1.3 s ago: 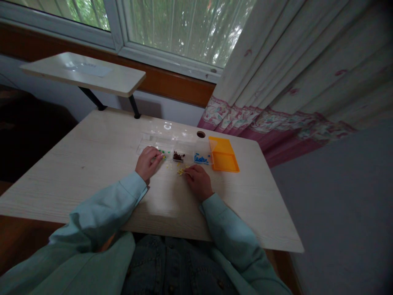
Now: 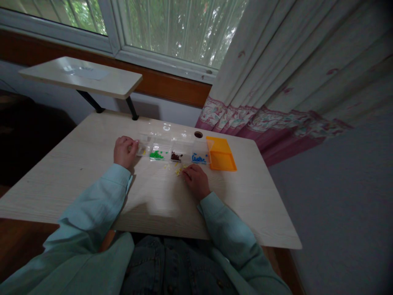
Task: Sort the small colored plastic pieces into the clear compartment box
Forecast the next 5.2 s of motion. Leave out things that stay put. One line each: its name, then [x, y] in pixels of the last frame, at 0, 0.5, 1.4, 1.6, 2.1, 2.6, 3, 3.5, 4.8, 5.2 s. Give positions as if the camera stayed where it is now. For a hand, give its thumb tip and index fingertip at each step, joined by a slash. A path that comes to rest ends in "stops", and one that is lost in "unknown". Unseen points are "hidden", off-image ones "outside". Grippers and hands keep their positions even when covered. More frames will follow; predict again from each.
small yellow plastic piece: hidden hidden [162, 156] [156, 152] [143, 144] [143, 142] hidden hidden hidden hidden
small yellow plastic piece: hidden hidden hidden hidden hidden hidden hidden [179, 171] [141, 142] [140, 142]
left hand: [138, 142]/[136, 148] [176, 173]/[178, 168] [162, 157]/[161, 161] [155, 151]/[154, 158] [143, 144]/[142, 145] [142, 144]/[144, 142] [180, 177]/[182, 168] [180, 174]/[177, 173] [141, 143]/[141, 149] [140, 141]/[139, 144]

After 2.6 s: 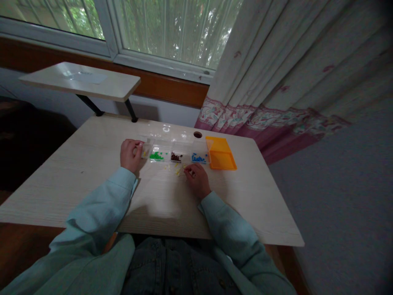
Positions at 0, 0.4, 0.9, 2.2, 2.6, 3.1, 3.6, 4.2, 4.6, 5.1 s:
small yellow plastic piece: hidden hidden [179, 172] [141, 144] [140, 144] hidden hidden hidden hidden hidden
left hand: [142, 145]/[143, 144] [181, 178]/[182, 169] [180, 175]/[178, 173] [141, 144]/[141, 151] [139, 143]/[139, 146] [164, 158]/[164, 158] [183, 172]/[183, 167] [177, 177]/[176, 170] [175, 174]/[174, 174] [160, 153]/[158, 155]

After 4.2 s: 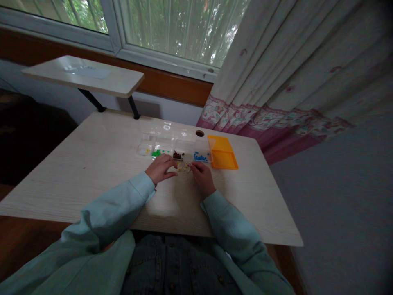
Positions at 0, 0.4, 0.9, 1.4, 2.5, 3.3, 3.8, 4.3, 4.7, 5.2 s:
small yellow plastic piece: hidden hidden hidden hidden [185, 169] [159, 150] [144, 143] [144, 145] hidden hidden
left hand: [178, 175]/[177, 168] [177, 172]/[175, 172] [162, 151]/[159, 152] [144, 142]/[142, 147] [185, 174]/[184, 171] [159, 153]/[158, 153] [143, 144]/[143, 143] [143, 145]/[143, 144] [143, 144]/[145, 143] [165, 159]/[169, 155]
right hand: [190, 165]/[189, 167] [187, 168]/[186, 169] [183, 172]/[180, 170] [182, 172]/[181, 171] [186, 167]/[186, 170] [182, 170]/[178, 171] [167, 171]/[165, 168] [169, 168]/[169, 168] [186, 160]/[185, 160] [179, 163]/[178, 165]

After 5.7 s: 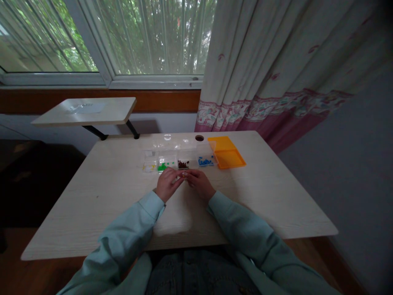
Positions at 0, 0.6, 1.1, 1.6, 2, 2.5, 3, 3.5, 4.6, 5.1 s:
small yellow plastic piece: [184, 175] [170, 170] [139, 158] [146, 160] [146, 159] hidden hidden hidden hidden hidden
small yellow plastic piece: hidden hidden hidden hidden hidden hidden [182, 173] [173, 170] [144, 161] hidden
left hand: [184, 179]/[185, 172] [168, 172]/[170, 171] [139, 158]/[141, 163] [145, 160]/[145, 159] [144, 159]/[147, 159] [155, 162]/[157, 164] [181, 175]/[182, 179] [171, 170]/[173, 172] [144, 160]/[144, 164] [180, 174]/[181, 175]
right hand: [184, 174]/[181, 176] [189, 170]/[187, 171] [188, 175]/[184, 174] [190, 174]/[189, 174] [191, 174]/[188, 172] stops

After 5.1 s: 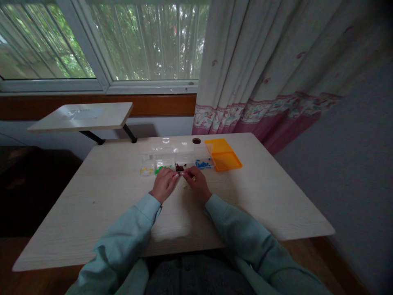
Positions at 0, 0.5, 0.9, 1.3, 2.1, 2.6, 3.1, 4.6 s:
small yellow plastic piece: [180, 174] [177, 177] [151, 166] [145, 166] hidden hidden hidden hidden
left hand: [177, 177]/[179, 178] [177, 177]/[178, 186] [151, 166]/[152, 168] [143, 166]/[145, 163] [170, 184]/[173, 178] [174, 181]/[177, 175] [182, 184]/[186, 181] [181, 185]/[186, 182]
right hand: [183, 174]/[183, 175] [181, 178]/[180, 182] [193, 168]/[187, 167] [195, 166]/[190, 166] [197, 178]/[191, 176] [193, 180]/[189, 179] [194, 180]/[189, 180] [191, 183]/[189, 184]

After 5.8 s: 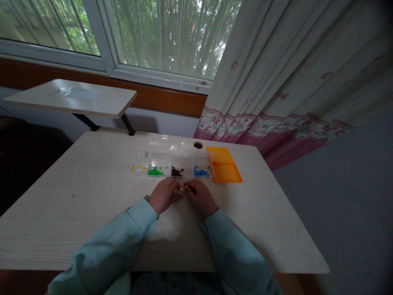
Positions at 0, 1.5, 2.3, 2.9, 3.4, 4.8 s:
left hand: [180, 195]/[178, 190] [178, 187]/[180, 182] [175, 185]/[179, 180] [180, 193]/[180, 186] [180, 191]/[180, 188] [178, 183]/[177, 185]
right hand: [188, 188]/[183, 187] [180, 191]/[180, 190] [225, 172]/[224, 170] [219, 172]/[217, 171] [200, 179]/[198, 178] [183, 191]/[181, 183]

